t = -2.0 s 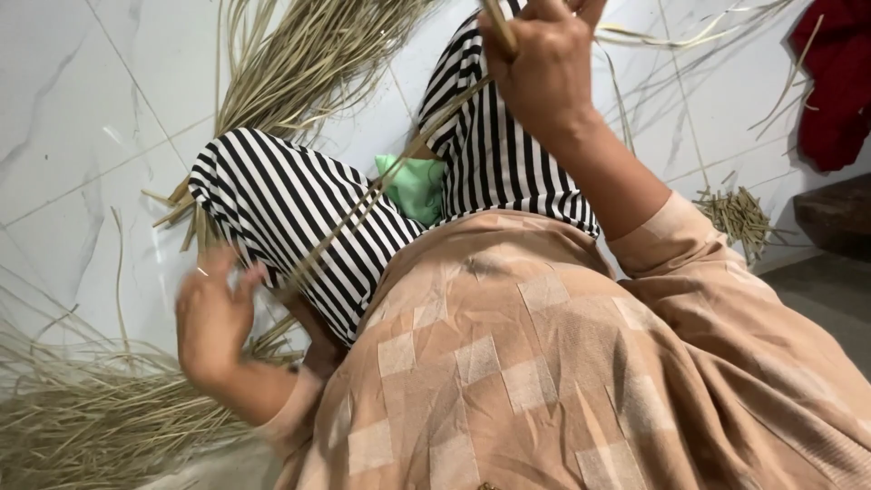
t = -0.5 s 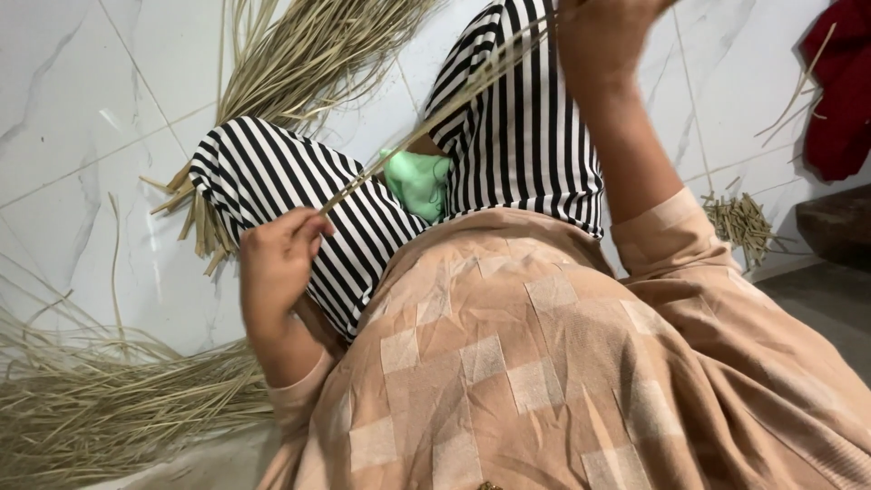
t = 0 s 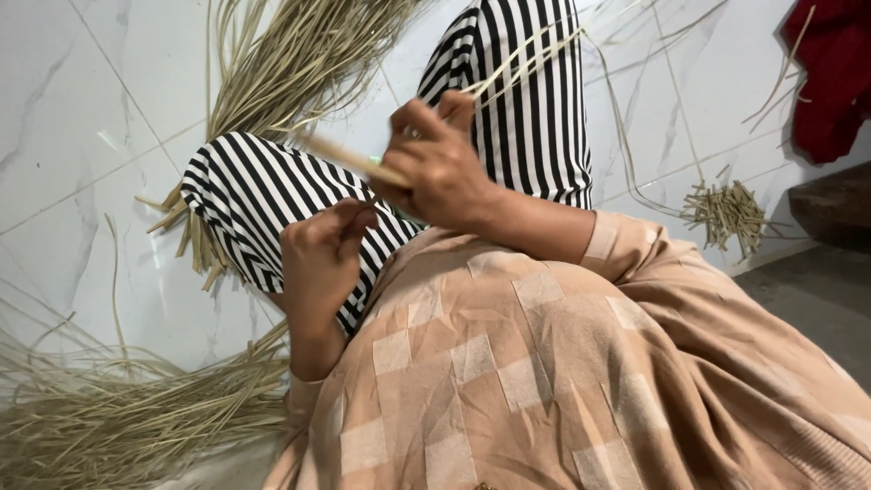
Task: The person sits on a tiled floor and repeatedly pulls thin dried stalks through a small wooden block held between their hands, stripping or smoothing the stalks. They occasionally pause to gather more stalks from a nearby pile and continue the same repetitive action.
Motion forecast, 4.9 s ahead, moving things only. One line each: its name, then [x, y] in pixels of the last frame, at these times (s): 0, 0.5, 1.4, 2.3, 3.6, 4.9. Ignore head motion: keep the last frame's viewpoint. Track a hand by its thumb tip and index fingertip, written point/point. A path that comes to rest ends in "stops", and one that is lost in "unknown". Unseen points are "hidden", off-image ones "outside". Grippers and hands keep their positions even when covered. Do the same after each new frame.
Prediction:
flat wooden scraping block: [351, 159] [548, 13] [513, 33] [430, 89] [403, 177] [416, 212]
small bunch of thin dried stalks: [483, 90] [431, 121] [443, 128] [429, 160] [465, 91] [466, 102]
left hand: [366, 212]/[369, 222] [313, 239]/[325, 246] [335, 234]/[348, 241] [341, 234]/[345, 246] [306, 245]/[319, 252] [317, 264]/[327, 276]
right hand: [364, 169]/[370, 161] outside/[549, 39] [480, 45]/[492, 74] [424, 101]/[420, 67] [380, 148]/[377, 153] [390, 177]/[405, 175]

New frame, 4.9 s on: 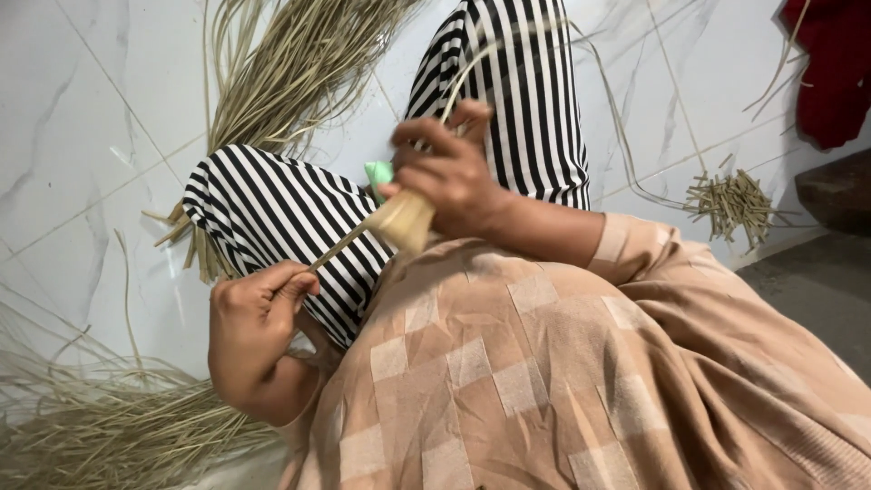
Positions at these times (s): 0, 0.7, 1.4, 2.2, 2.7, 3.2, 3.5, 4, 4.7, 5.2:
flat wooden scraping block: [404, 219] [583, 26] [374, 228] [591, 53] [639, 33] [562, 26] [331, 291] outside [467, 57] outside
small bunch of thin dried stalks: [449, 106] [437, 146] [471, 129] [437, 157] [421, 170] [459, 163] [417, 96] [441, 114] [404, 110] outside
left hand: [310, 274]/[320, 286] [239, 312]/[261, 319] [296, 269]/[317, 274] [242, 300]/[258, 322] [140, 390]/[141, 370] [119, 376]/[121, 370] [368, 246]/[352, 238] [263, 237]/[281, 248] [317, 224]/[331, 221] [252, 260]/[258, 253]
right hand: [376, 185]/[392, 182] [547, 21]/[554, 62] [393, 186]/[373, 180] [544, 51]/[550, 55] [604, 27]/[602, 58] [536, 23]/[533, 25] [329, 230]/[336, 208] outside [460, 37]/[465, 70] outside

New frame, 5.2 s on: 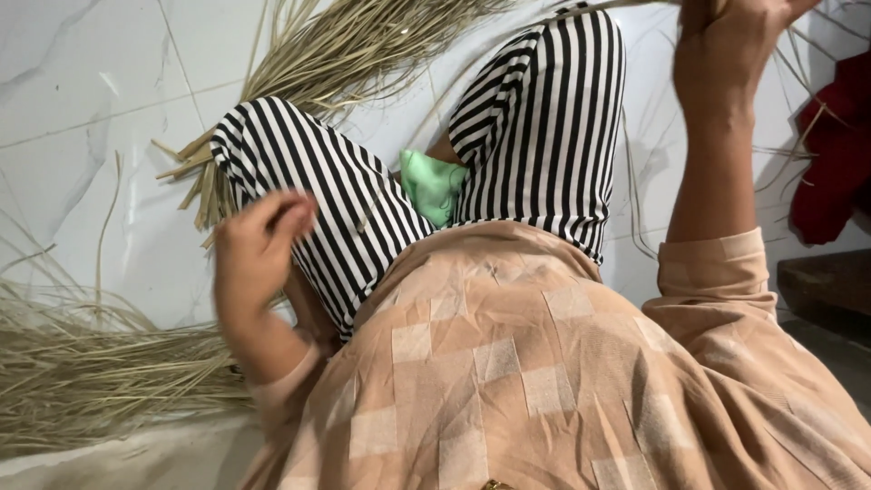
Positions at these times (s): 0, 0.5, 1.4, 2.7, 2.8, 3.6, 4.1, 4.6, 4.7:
flat wooden scraping block: [717, 7] [661, 18] [514, 85] [457, 115] [452, 117] [599, 5] [556, 81] [697, 11] [682, 10]
small bunch of thin dried stalks: [551, 19] [406, 104] [430, 98] [476, 109] [478, 62] [455, 114] [454, 165] [485, 124] [485, 117]
left hand: [304, 209]/[309, 204] [368, 178]/[376, 187] [387, 197]/[392, 202] [405, 185]/[401, 185] [389, 197]/[406, 180] [317, 215]/[322, 223] [364, 215]/[362, 232] [253, 238]/[253, 236] [246, 235]/[247, 233]
right hand: outside/[702, 39] outside/[636, 41] [512, 76]/[499, 79] [536, 2]/[547, 6] [455, 97]/[447, 84] [499, 60]/[493, 90] [479, 117]/[488, 121] [636, 7]/[599, 61] [636, 4]/[602, 54]

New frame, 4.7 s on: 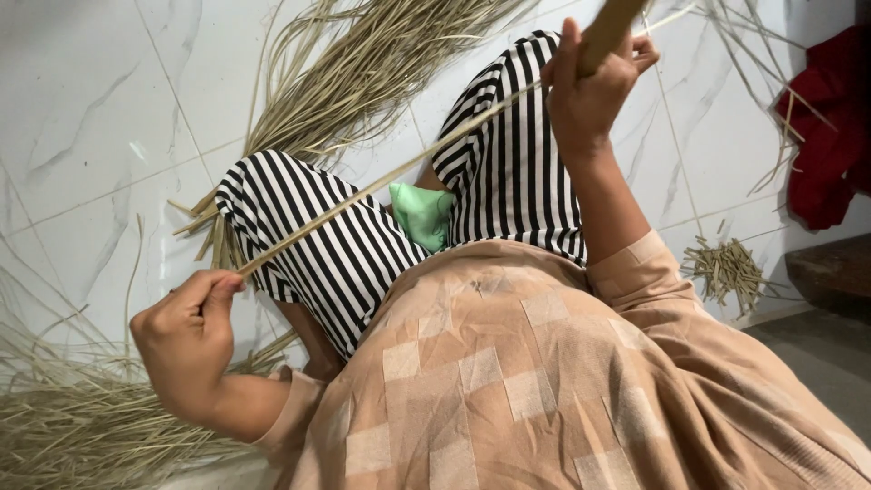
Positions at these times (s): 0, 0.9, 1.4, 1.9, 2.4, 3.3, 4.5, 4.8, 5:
flat wooden scraping block: [608, 30] [535, 78] [526, 83] [467, 127] [602, 48] [483, 62] [264, 278] [256, 310] [227, 329]
small bunch of thin dried stalks: [442, 144] [443, 172] [422, 151] [407, 192] [443, 155] [416, 197] [418, 93] [383, 107] [378, 105]
left hand: [238, 273]/[239, 271] [327, 254]/[327, 265] [305, 242]/[313, 249] [318, 246]/[321, 255] [245, 258]/[241, 253] [270, 237]/[279, 233] [334, 240]/[328, 235] [323, 241]/[321, 234] [318, 238]/[319, 231]
right hand: [563, 30]/[547, 76] [470, 109]/[474, 127] [472, 100]/[471, 108] [424, 138]/[446, 119] [559, 59]/[539, 95] [443, 90]/[451, 93] [324, 208]/[349, 210] [306, 218]/[331, 217] [298, 235]/[322, 241]

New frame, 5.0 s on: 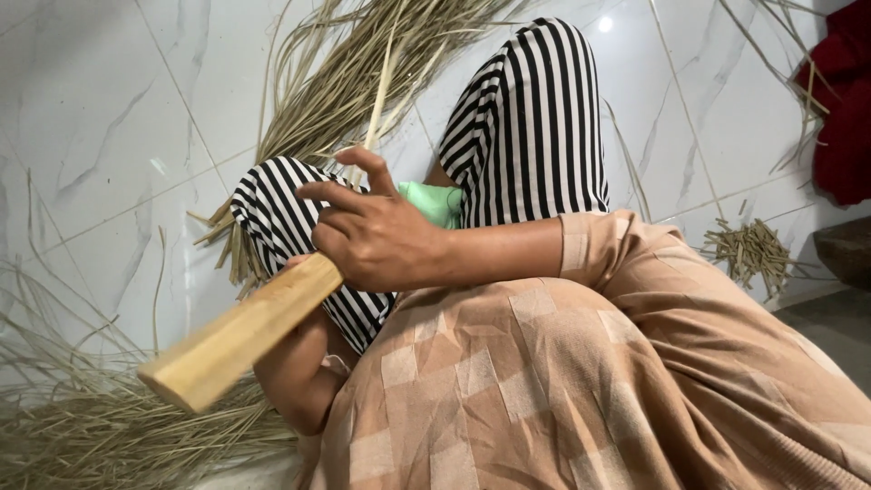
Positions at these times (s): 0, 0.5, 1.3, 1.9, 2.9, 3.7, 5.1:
flat wooden scraping block: [242, 333] [242, 293] [536, 17] [354, 176] [550, 37] [466, 87] [405, 220]
small bunch of thin dried stalks: [378, 106] [397, 120] [426, 141] [420, 98] [368, 169] [413, 178] [467, 106]
left hand: [328, 241]/[328, 234] [324, 281]/[331, 267] [285, 296]/[296, 287] [354, 244]/[354, 246] [305, 250]/[309, 249] [316, 272]/[319, 265] [367, 249]/[367, 255]
right hand: [306, 239]/[330, 243] [335, 241]/[341, 247] outside/[518, 42] [362, 177]/[381, 185] [526, 32]/[550, 12] [428, 113]/[439, 117] [383, 200]/[413, 204]

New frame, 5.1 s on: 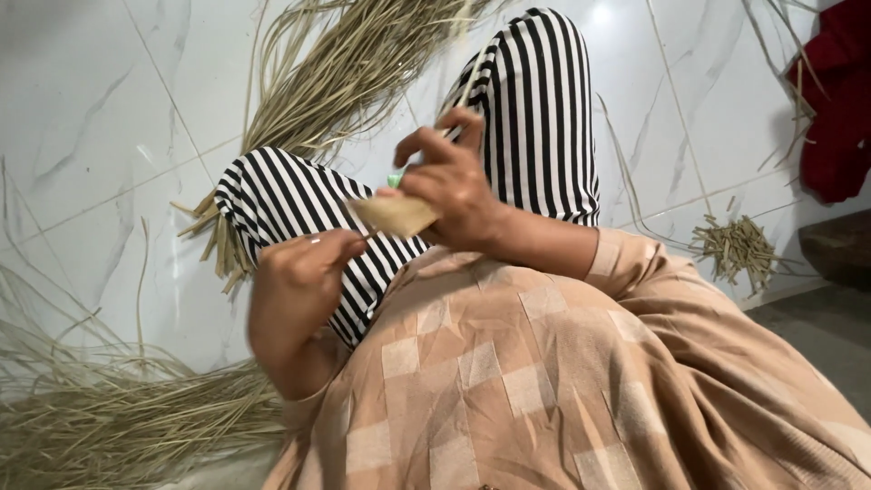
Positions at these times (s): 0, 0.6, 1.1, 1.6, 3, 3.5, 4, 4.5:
flat wooden scraping block: [396, 214] [652, 22] [574, 25] [379, 234] [516, 72] [529, 34] [385, 243] [520, 35]
small bunch of thin dried stalks: [460, 98] [444, 166] [382, 148] [470, 95] [436, 171] [432, 142] [438, 102] [427, 163]
left hand: [358, 244]/[357, 249] [200, 317]/[209, 312] [247, 280]/[269, 269] [324, 280]/[336, 285] [299, 290]/[307, 294] [305, 292]/[315, 297] [357, 284]/[360, 285] [268, 313]/[275, 312]
right hand: [374, 194]/[404, 197] [604, 24]/[582, 55] [544, 56]/[549, 43] [382, 202]/[401, 196] [493, 68]/[491, 77] [524, 34]/[510, 37] [373, 209]/[390, 199] [490, 63]/[501, 92]

